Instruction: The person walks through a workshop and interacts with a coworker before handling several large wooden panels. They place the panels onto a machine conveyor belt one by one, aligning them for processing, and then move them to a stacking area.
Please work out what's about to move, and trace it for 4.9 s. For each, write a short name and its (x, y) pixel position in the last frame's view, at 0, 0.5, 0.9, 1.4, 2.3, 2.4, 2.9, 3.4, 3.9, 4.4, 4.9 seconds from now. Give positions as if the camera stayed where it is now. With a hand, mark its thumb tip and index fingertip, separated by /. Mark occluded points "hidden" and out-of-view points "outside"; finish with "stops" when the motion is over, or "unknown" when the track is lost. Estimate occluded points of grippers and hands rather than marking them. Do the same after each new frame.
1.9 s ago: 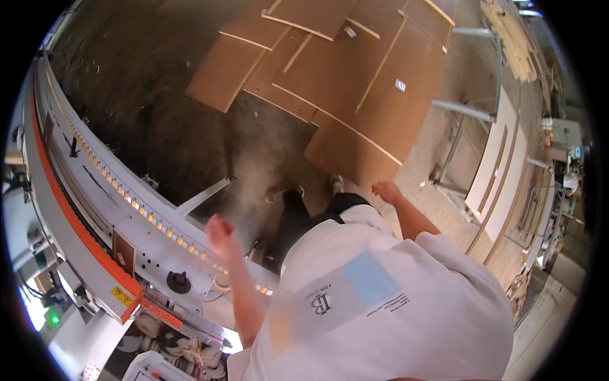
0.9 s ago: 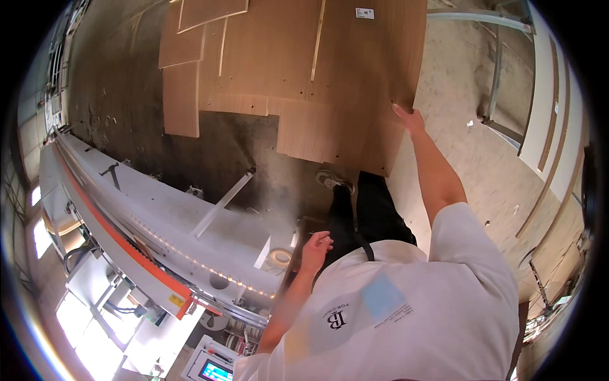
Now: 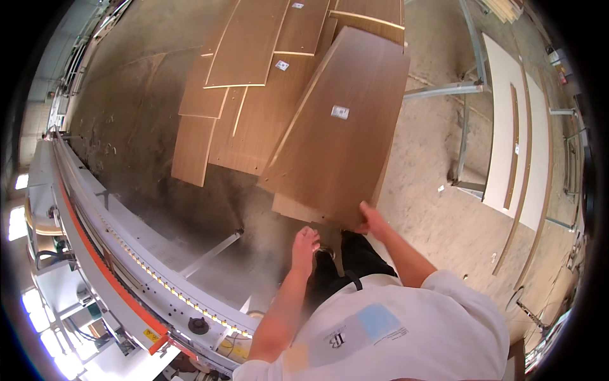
notched brown wooden panel: (341, 122) (294, 222) (249, 293) (206, 349) (238, 295) (239, 297) (230, 315) (216, 327) (221, 341) (223, 331) (216, 341)
air blow gun with hose: hidden hidden hidden outside outside outside outside (259, 352) outside (301, 353) (268, 380)
left hand: (312, 231)/(313, 229) (268, 300)/(270, 296) (243, 338)/(253, 334) (241, 360)/(246, 361) (221, 379)/(225, 379) outside outside (287, 345)/(287, 346) (316, 378)/(315, 379) (333, 348)/(327, 347) (283, 367)/(288, 366)
right hand: (363, 203)/(355, 211) (372, 184)/(374, 189) (372, 192)/(368, 194) (290, 230)/(291, 235) (271, 194)/(281, 192) (269, 194)/(281, 192) (264, 201)/(274, 196) (265, 199)/(269, 199) (254, 212)/(261, 208) (248, 201)/(259, 190) (241, 204)/(253, 199)

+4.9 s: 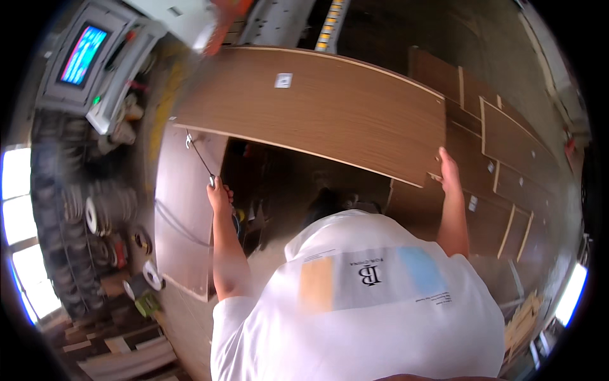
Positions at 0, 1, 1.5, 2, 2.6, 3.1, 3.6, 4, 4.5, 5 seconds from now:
notched brown wooden panel: (319, 107) (309, 110) (318, 83) (340, 54) outside stops
air blow gun with hose: (204, 166) (237, 129) (254, 77) (335, 62) (343, 150) (367, 142) (338, 130) (165, 73) (127, 93) hidden
left hand: (218, 176)/(220, 181) (274, 156)/(269, 148) (282, 112)/(279, 108) (308, 111)/(294, 111) (307, 168)/(301, 160) (321, 160)/(314, 152) (301, 155)/(294, 146) (175, 101)/(172, 100) (149, 88)/(144, 91) (307, 74)/(307, 75)
right hand: (442, 147)/(437, 152) (420, 157)/(422, 158) (422, 120)/(427, 126) (428, 92)/(423, 103) (418, 194)/(412, 193) (418, 195)/(409, 198) (426, 177)/(421, 175) (393, 199)/(398, 199) (403, 170)/(401, 171) (410, 191)/(405, 194)

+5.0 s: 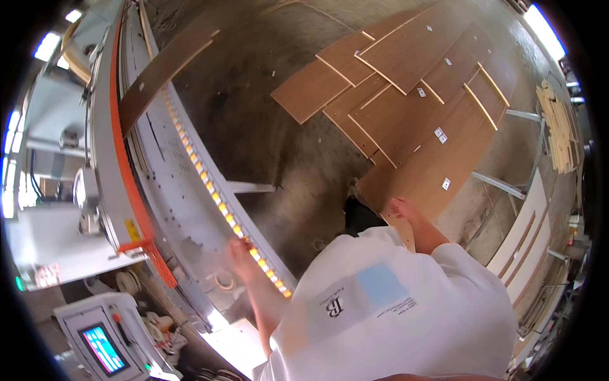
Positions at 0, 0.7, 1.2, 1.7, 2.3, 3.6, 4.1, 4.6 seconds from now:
long brown wooden panel: (409, 48) (409, 48) (408, 46) (406, 62) (323, 156) (277, 215) (246, 223) (230, 204)
left hand: (238, 242)/(239, 238) (327, 234)/(326, 234) (326, 236)/(327, 237) (342, 173)/(340, 176) (242, 253)/(246, 258) (254, 272)/(235, 268) (226, 279)/(210, 275) (211, 261)/(197, 257)
right hand: (392, 199)/(390, 204) (409, 98)/(406, 106) (407, 108)/(402, 116) (376, 177)/(368, 187) (403, 160)/(395, 171) (416, 137)/(413, 148) (391, 149)/(389, 161) (371, 136)/(370, 147)

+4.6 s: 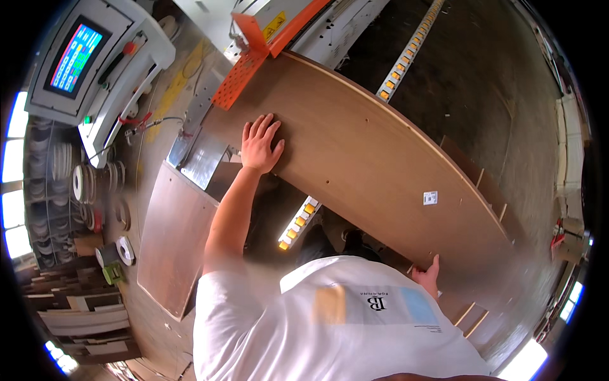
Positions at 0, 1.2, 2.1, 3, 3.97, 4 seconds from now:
long brown wooden panel: (371, 157) (522, 107) stops
notched brown wooden panel: (454, 255) (454, 255) (450, 260) (418, 238) (321, 207) (320, 207)
left hand: (280, 141)/(277, 122) (397, 246)/(393, 245) (414, 212)/(421, 203) (367, 195)/(355, 195) (226, 179)/(219, 167) (227, 180)/(222, 168)
right hand: (438, 253)/(428, 252) (368, 292)/(363, 290) (394, 264)/(385, 266) (413, 290)/(407, 285) (388, 279)/(378, 275) (386, 280)/(376, 276)

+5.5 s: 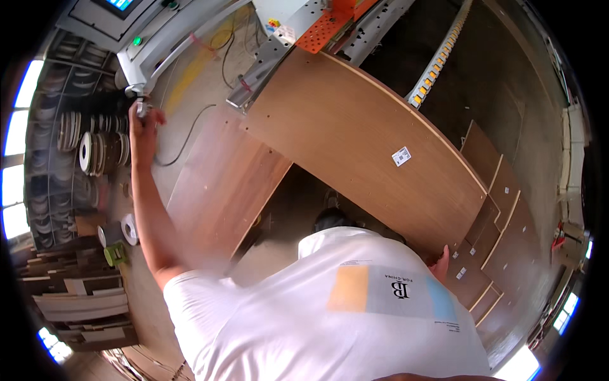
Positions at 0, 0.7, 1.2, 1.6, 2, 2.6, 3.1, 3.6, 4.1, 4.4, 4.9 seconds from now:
air blow gun with hose: (141, 103) (223, 139) (380, 197) (244, 192) (353, 268) (231, 198) (355, 252) (291, 160) (318, 123) (344, 93) (394, 189)
notched brown wooden panel: (371, 152) (375, 151) (399, 166) (396, 164) (390, 159) (386, 156) (392, 162) (382, 159) (396, 131) (416, 114) (490, 24)
left hand: (154, 111)/(150, 104) (219, 157)/(205, 162) (364, 215)/(351, 207) (250, 207)/(251, 211) (323, 283)/(314, 272) (243, 204)/(247, 213) (327, 262)/(322, 249) (314, 188)/(311, 179) (337, 156)/(334, 144) (359, 124)/(355, 116) (368, 196)/(354, 178)
right hand: (447, 246)/(439, 240) (444, 239)/(438, 241) (450, 246)/(442, 240) (450, 245)/(443, 238) (445, 234)/(436, 233) (452, 235)/(443, 236) (446, 241)/(437, 240) (428, 244)/(424, 249) (442, 222)/(440, 227) (454, 201)/(452, 204) (457, 203)/(450, 201)

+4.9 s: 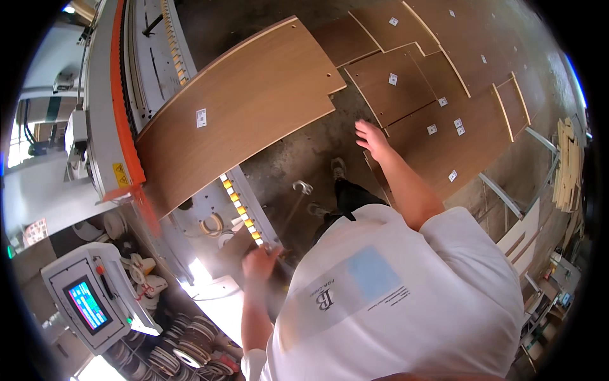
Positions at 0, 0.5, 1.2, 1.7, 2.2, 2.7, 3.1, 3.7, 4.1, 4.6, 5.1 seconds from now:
air blow gun with hose: (285, 224) (315, 234) (303, 239) (284, 214) (264, 216) (255, 260) (237, 287) (254, 302) (281, 283) (261, 281) (280, 248)
small square wooden panel: (392, 86) (392, 86) (391, 80) (384, 102) (346, 134) (273, 156) (235, 215) (207, 236) (199, 219) (177, 178) (158, 153)
left hand: (281, 249)/(266, 246) (315, 259)/(307, 264) (309, 265)/(307, 272) (290, 241)/(292, 248) (273, 247)/(266, 246) (268, 278)/(268, 285) (257, 296)/(264, 301) (275, 307)/(282, 313) (296, 300)/(298, 303) (279, 299)/(281, 300) (276, 276)/(271, 270)
right hand: (360, 123)/(358, 125) (371, 119)/(367, 124) (388, 96)/(384, 94) (400, 136)/(399, 134) (400, 149)/(398, 141) (366, 145)/(345, 135) (277, 167)/(274, 166) (222, 201)/(230, 193) (214, 182)/(224, 176) (198, 146)/(202, 142) (345, 128)/(343, 126)

